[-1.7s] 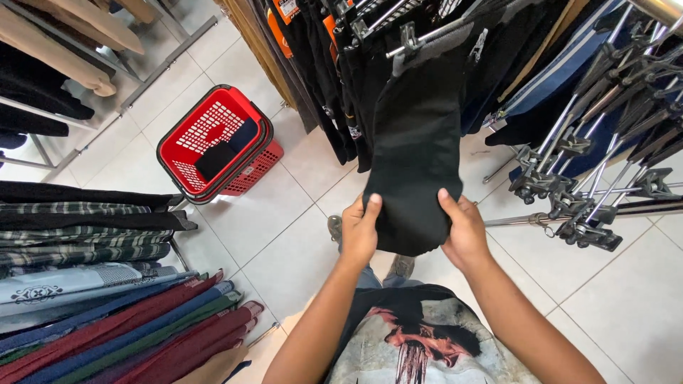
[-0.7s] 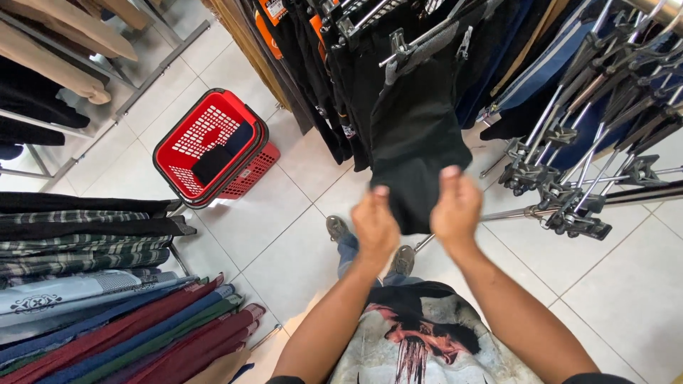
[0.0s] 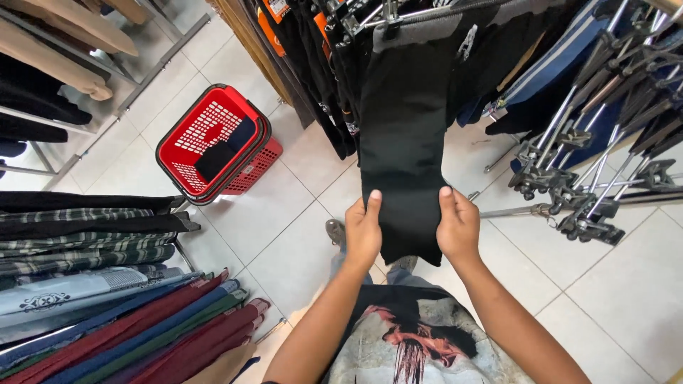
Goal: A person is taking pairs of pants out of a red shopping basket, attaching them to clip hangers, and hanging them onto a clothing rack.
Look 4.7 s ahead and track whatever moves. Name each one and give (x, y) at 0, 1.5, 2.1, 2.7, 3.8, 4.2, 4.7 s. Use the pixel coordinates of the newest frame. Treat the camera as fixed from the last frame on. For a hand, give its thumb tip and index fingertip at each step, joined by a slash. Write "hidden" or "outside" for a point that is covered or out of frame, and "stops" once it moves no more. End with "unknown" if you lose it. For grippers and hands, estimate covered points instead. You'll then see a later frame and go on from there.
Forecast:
black pants with gray waistband on clip hanger: (406, 117) (395, 127) (372, 126) (374, 122) (369, 120) (362, 123) (375, 119)
left hand: (370, 196)/(383, 209) (335, 224)/(338, 235) (306, 202)/(308, 225) (306, 188)/(326, 192) (317, 213)/(318, 231) (299, 190)/(301, 212) (316, 207)/(313, 212)
right hand: (454, 194)/(437, 209) (377, 248)/(374, 243) (383, 227)/(366, 238) (355, 231)/(356, 219) (375, 235)/(359, 259) (373, 220)/(351, 245) (362, 223)/(352, 243)

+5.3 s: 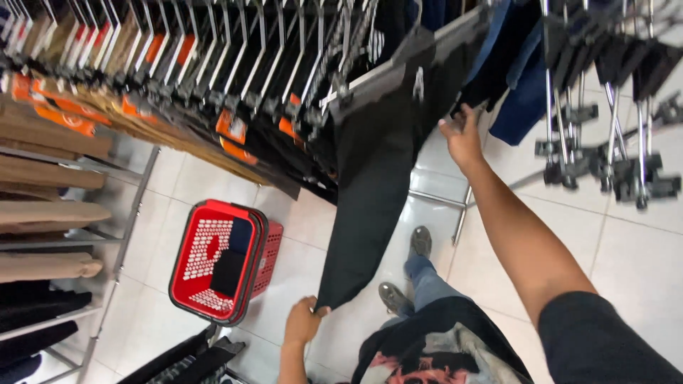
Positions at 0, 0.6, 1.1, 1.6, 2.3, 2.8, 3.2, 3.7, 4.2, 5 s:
black pants with gray waistband on clip hanger: (384, 149) (431, 143) (427, 160) (413, 151) (418, 157) (421, 156) (428, 162) (435, 169) (446, 171) (453, 184)
left hand: (329, 308)/(316, 301) (385, 273)/(376, 266) (409, 179)/(416, 180) (394, 185)/(405, 193) (390, 194)/(400, 210) (398, 198)/(411, 212) (450, 255)/(440, 236) (438, 235)/(452, 252) (444, 241)/(459, 252) (433, 250)/(434, 229)
right hand: (441, 119)/(462, 103) (459, 180)/(470, 165) (478, 224)/(464, 245) (489, 185)/(470, 202) (510, 188)/(495, 216) (518, 187)/(500, 214) (483, 251)/(481, 244) (495, 234)/(495, 265) (500, 229)/(494, 259) (521, 291)/(502, 267)

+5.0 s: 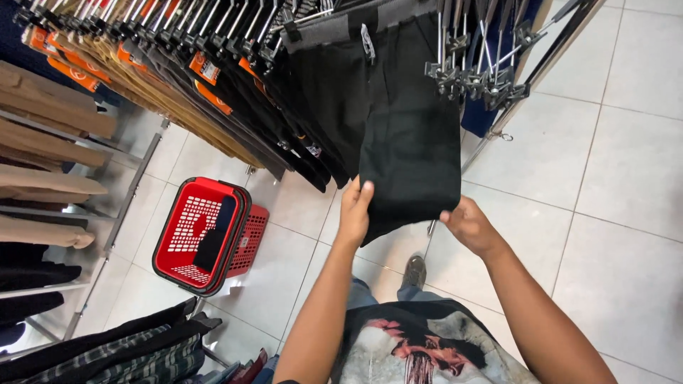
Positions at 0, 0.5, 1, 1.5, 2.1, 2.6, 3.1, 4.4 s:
black pants with gray waistband on clip hanger: (384, 119) (392, 133) (373, 153) (380, 153) (382, 147) (380, 158) (375, 164) (377, 158)
left hand: (368, 178)/(373, 165) (395, 255)/(399, 255) (389, 248)/(397, 276) (364, 237)/(371, 269) (375, 242)/(381, 257) (375, 284)/(379, 292) (354, 260)/(363, 284) (373, 260)/(381, 258)
right hand: (437, 211)/(425, 194) (438, 247)/(431, 253) (415, 245)/(412, 276) (444, 234)/(435, 267) (436, 256)/(422, 249) (419, 284)/(413, 285) (448, 265)/(433, 292) (422, 284)/(405, 272)

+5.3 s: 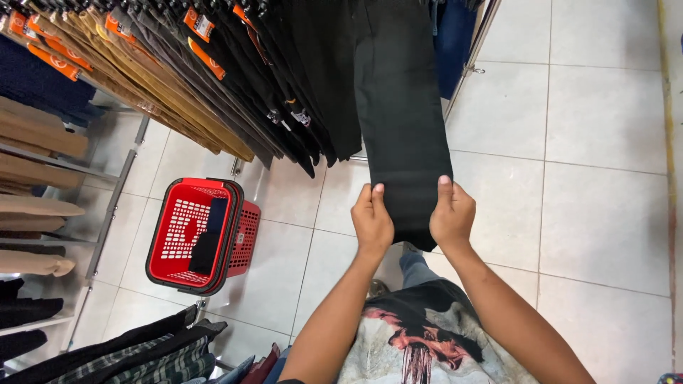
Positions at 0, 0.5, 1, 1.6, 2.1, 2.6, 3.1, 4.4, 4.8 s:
black pants with gray waistband on clip hanger: (379, 77) (375, 82) (373, 86) (375, 85) (375, 79) (370, 67) (366, 44) outside (337, 20)
left hand: (376, 187)/(384, 206) (376, 182)/(383, 202) (374, 189)/(383, 207) (381, 201)/(395, 205) (368, 188)/(378, 204) (377, 162)/(386, 179) (380, 135)/(387, 149) outside outside/(290, 7)
right hand: (450, 180)/(440, 210) (429, 179)/(426, 206) (451, 176)/(441, 206) (419, 214)/(419, 222) (433, 188)/(428, 219) (422, 167)/(421, 198) (439, 132)/(437, 161) (471, 192)/(470, 195) (462, 195)/(463, 201)

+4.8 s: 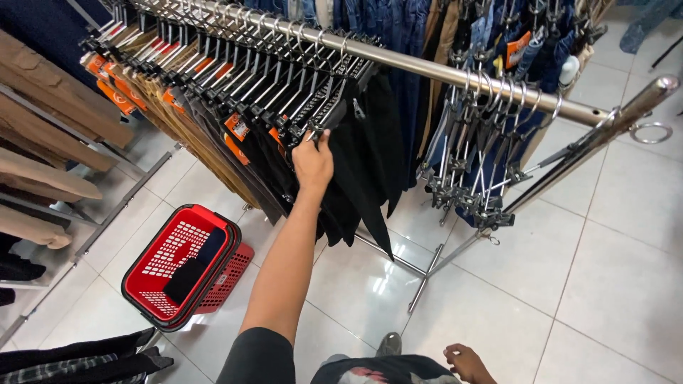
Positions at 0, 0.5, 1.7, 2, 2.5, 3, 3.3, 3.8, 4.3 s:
black elastic-waist pants with pale tag: (185, 281) (185, 281) (185, 281) (185, 281) (185, 281) (194, 281) (179, 282) (127, 264) (90, 245)
left hand: (327, 131)/(323, 137) (320, 243)/(308, 223) outside (223, 369)/(239, 374) (217, 334)/(210, 342) (233, 334)/(227, 336) (209, 342)/(215, 344) (211, 330)/(210, 339) (98, 266)/(86, 233)
right hand: (444, 347)/(444, 351) (446, 335)/(446, 338) (271, 319)/(277, 315) (248, 297)/(262, 297) (194, 254)/(204, 252) (203, 275)/(206, 270) (186, 280)/(191, 271) (147, 270)/(143, 263) (105, 216)/(108, 217)

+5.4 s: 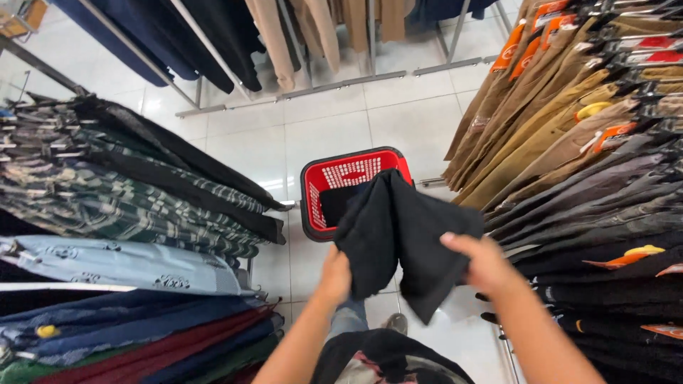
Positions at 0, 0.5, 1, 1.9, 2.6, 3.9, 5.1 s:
black elastic-waist pants with pale tag: (397, 229) (378, 260) (379, 266) (382, 256) (353, 257) (356, 218) (362, 238)
left hand: (359, 245)/(360, 232) (319, 263)/(326, 249) (391, 287)/(396, 243) (247, 235)/(231, 239) (240, 252)/(228, 255) (338, 222)/(340, 205) (342, 230)/(348, 213)
right hand: (438, 236)/(440, 224) (444, 225)/(468, 204) (393, 288)/(394, 256) (514, 250)/(505, 240) (450, 250)/(445, 236) (375, 254)/(375, 231) (389, 259)/(382, 252)

